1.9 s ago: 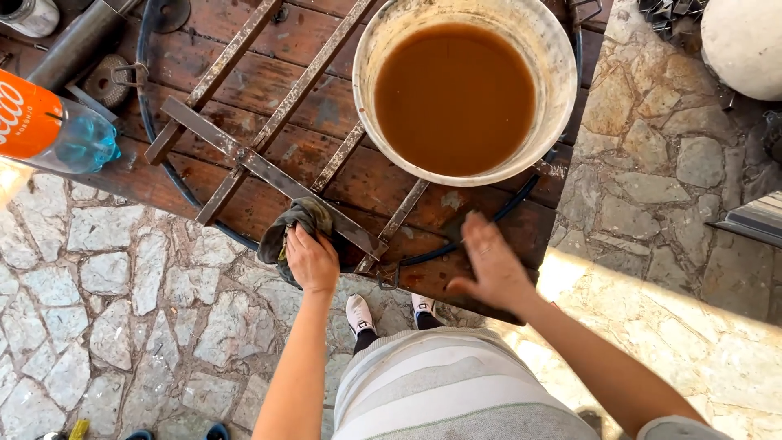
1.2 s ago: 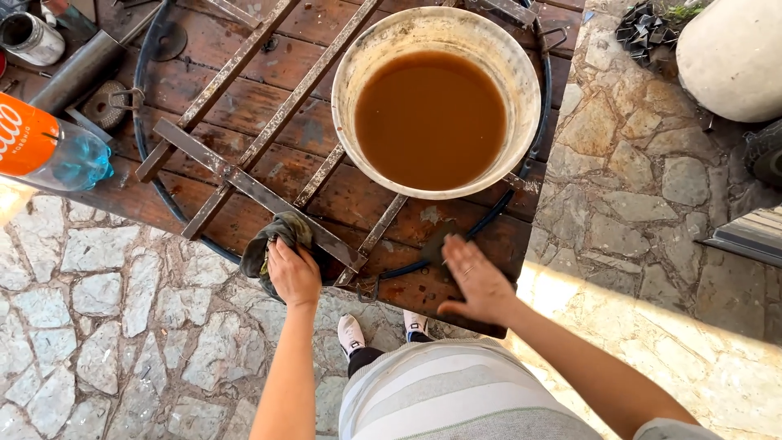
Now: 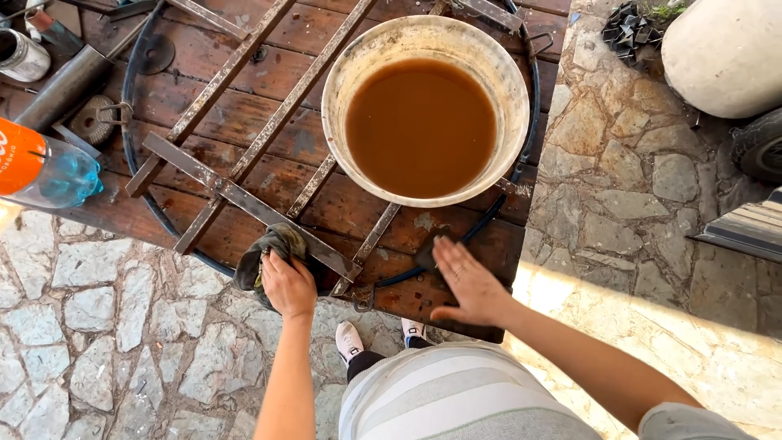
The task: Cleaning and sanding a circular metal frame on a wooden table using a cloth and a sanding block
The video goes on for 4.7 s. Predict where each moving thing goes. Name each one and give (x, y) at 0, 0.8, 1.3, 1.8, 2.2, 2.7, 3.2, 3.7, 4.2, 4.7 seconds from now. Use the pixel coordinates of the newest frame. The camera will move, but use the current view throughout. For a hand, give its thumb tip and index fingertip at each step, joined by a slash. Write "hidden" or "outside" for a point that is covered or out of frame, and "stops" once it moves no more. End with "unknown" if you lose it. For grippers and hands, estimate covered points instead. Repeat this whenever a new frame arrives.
black square sanding pad: (437, 253) (465, 229) (469, 234) (470, 222) (473, 223) (440, 245) (408, 268) (401, 277) (390, 282) (386, 279)
right hand: (433, 311)/(440, 243) (457, 287)/(466, 226) (465, 279)/(471, 218) (459, 277)/(471, 217) (439, 279)/(462, 223) (410, 301)/(437, 243) (380, 324)/(407, 261) (370, 328)/(399, 270) (351, 344)/(378, 279) (345, 345)/(370, 280)

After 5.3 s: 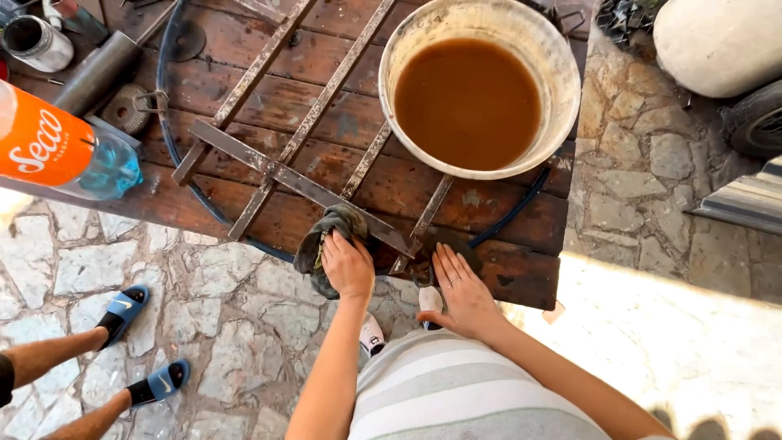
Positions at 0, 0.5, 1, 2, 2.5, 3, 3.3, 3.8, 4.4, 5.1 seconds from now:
black square sanding pad: (447, 254) (451, 246) (455, 243) (453, 247) (489, 222) (459, 243) (476, 215) (494, 224) (490, 209) (506, 197)
right hand: (412, 314)/(430, 252) (412, 310)/(432, 246) (416, 300)/(438, 239) (424, 302)/(448, 243) (445, 274)/(476, 219) (430, 296)/(452, 233) (440, 275)/(467, 217) (462, 272)/(492, 218) (462, 264)/(484, 207) (471, 251)/(491, 199)

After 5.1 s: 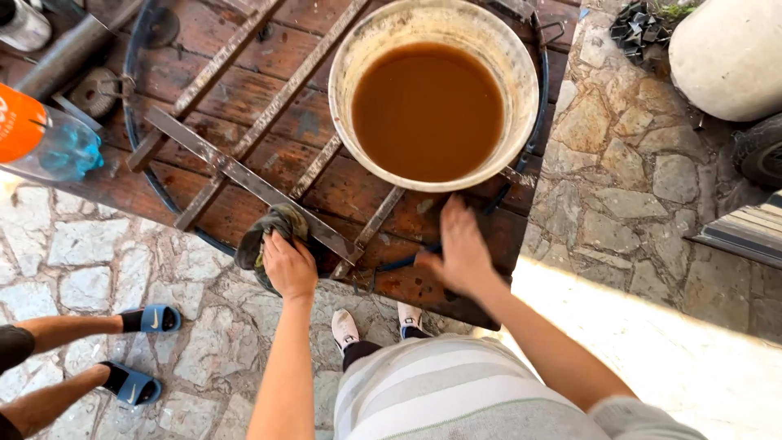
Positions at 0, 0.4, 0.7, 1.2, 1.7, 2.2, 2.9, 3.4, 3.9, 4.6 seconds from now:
dark olive cloth with yellow trim: (270, 240) (272, 241) (271, 240) (271, 240) (269, 238) (272, 240) (273, 240) (283, 244) (247, 328) (316, 394)
black square sanding pad: (457, 213) (453, 226) (467, 211) (467, 223) (482, 197) (433, 247) (423, 235) (404, 261) (394, 259) (454, 240)
left hand: (293, 241)/(275, 230) (293, 241)/(275, 231) (294, 241)/(276, 231) (295, 242)/(277, 232) (294, 242)/(276, 232) (296, 242)/(278, 232) (296, 241)/(279, 230) (273, 237)/(274, 229) (238, 346)/(247, 332) (296, 415)/(308, 394)
right hand: (415, 265)/(445, 214) (422, 272)/(448, 217) (427, 261)/(456, 209) (432, 270)/(462, 214) (430, 249)/(466, 198) (402, 304)/(429, 238) (381, 295)/(411, 237) (370, 317)/(398, 255) (380, 296)/(391, 241) (492, 217)/(453, 223)

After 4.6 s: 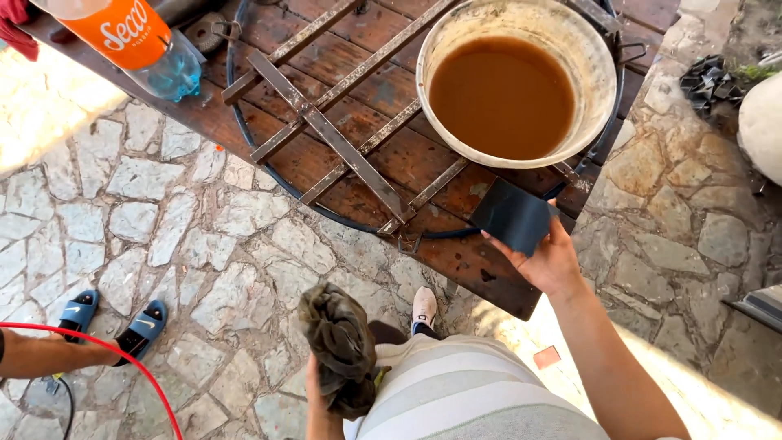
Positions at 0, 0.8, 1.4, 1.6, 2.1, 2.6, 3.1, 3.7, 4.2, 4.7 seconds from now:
dark olive cloth with yellow trim: (338, 347) (405, 348) (428, 254) (451, 259) (483, 254) (442, 250) (452, 246) (425, 246) stops
black square sanding pad: (512, 216) (602, 304) (709, 130) (628, 55) (469, 121) (525, 121) (546, 80) (582, 110) (608, 131) (625, 117)
left hand: (318, 361)/(331, 346) (421, 338)/(397, 314) (474, 236)/(464, 240) (513, 226)/(507, 226) (529, 244)/(530, 245) (490, 251)/(494, 249) (488, 252)/(493, 244) (456, 250)/(451, 236) (459, 251)/(454, 242) (459, 254)/(454, 245)
right hand: (555, 199)/(514, 201) (658, 294)/(611, 288) (776, 111)/(718, 110) (662, 67)/(657, 38) (492, 143)/(476, 131) (541, 115)/(529, 115) (567, 51)/(556, 49) (656, 120)/(654, 98) (596, 175)/(595, 145) (613, 152)/(609, 125)

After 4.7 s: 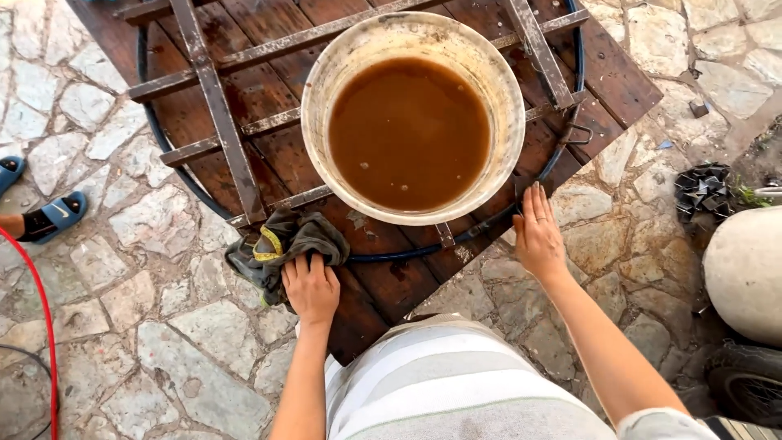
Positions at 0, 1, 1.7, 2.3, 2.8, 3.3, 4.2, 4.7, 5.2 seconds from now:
black square sanding pad: (529, 196) (481, 232) (480, 223) (505, 203) (502, 206) (486, 227) (530, 179) (519, 188) (545, 156)
right hand: (506, 227)/(510, 198) (465, 255)/(467, 225) (466, 253)/(467, 223) (482, 238)/(484, 211) (492, 232)/(493, 205) (485, 244)/(484, 215) (486, 222)/(516, 179) (483, 208)/(519, 170) (507, 176)/(547, 154)

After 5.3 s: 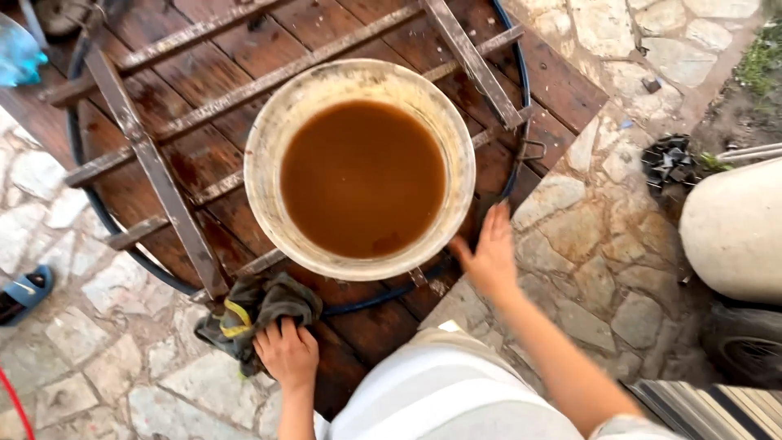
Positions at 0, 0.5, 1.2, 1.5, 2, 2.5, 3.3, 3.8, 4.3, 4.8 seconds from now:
black square sanding pad: (491, 215) (503, 193) (505, 180) (493, 197) (475, 221) (484, 220) (491, 204) (514, 186) (455, 241) (499, 187)
left hand: (292, 322)/(287, 314) (292, 322)/(288, 316) (295, 322)/(291, 315) (293, 323)/(288, 314) (293, 321)/(289, 313) (293, 317)/(290, 307) (291, 289)/(281, 288) stops
right hand: (455, 232)/(494, 198) (468, 210)/(507, 181) (477, 226)/(491, 177) (466, 241)/(481, 191) (466, 269)/(472, 206) (451, 268)/(470, 212) (479, 257)/(485, 199) (476, 246)/(491, 185) (448, 299)/(452, 234) (472, 252)/(485, 195)

